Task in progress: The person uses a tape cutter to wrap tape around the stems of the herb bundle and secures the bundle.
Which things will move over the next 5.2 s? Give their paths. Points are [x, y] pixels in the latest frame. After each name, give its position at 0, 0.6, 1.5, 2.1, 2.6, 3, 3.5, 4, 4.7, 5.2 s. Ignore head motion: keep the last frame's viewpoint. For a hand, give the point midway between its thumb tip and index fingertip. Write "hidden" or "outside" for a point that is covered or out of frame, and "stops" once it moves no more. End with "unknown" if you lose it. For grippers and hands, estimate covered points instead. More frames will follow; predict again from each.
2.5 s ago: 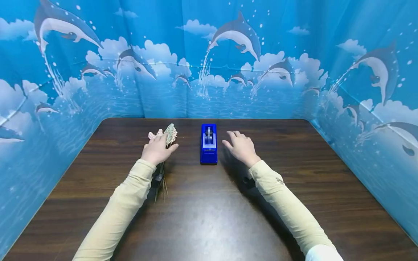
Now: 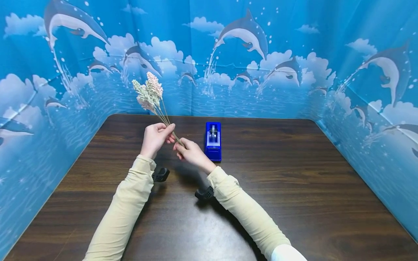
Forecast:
pink and green herb bundle: [162, 115] [162, 116] [169, 129] [164, 142] [165, 149] [163, 149] [165, 152] [170, 154] [173, 157] [179, 158]
left hand: [169, 128] [178, 128] [195, 138] [204, 142] [199, 152] [198, 150] [201, 153] [204, 158] [207, 156] [210, 154]
right hand: [170, 147] [185, 148] [203, 149] [213, 151] [215, 151] [218, 143] [215, 146] [219, 155] [213, 144] [214, 140]

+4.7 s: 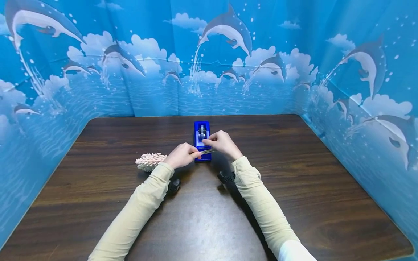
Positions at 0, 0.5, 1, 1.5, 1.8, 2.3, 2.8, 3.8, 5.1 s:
pink and green herb bundle: [161, 159] [167, 160] [168, 158] [169, 154] [165, 155] [155, 157] stops
blue tape dispenser: [202, 141] [204, 138] [204, 136] [204, 133] stops
left hand: [196, 156] [199, 154] [200, 151] [200, 146] [198, 149] [192, 153] [196, 154] stops
right hand: [202, 144] [202, 139] [203, 142] [204, 148] [205, 145] [205, 144] [205, 144] [206, 152] [206, 150]

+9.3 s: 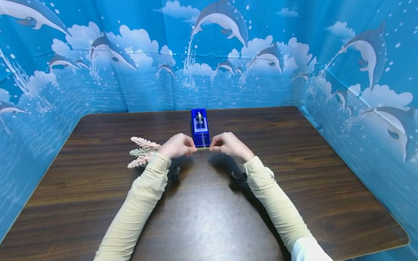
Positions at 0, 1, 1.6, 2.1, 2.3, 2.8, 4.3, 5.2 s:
right hand: [206, 150] [206, 146] [208, 144] stops

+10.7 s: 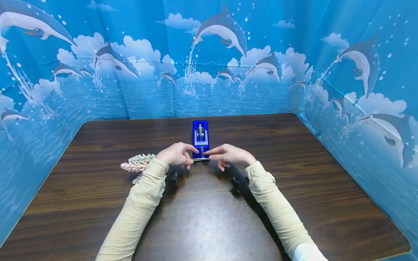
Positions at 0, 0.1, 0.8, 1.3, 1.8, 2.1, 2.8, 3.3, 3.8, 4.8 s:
pink and green herb bundle: [147, 164] [144, 168] [145, 170] [147, 162] [149, 159] [150, 159] [151, 157] [150, 154] [154, 156] [154, 156]
right hand: [202, 157] [202, 157] [202, 154] [207, 156] [207, 153] [207, 154] [207, 155] [207, 153] [210, 150] [208, 150]

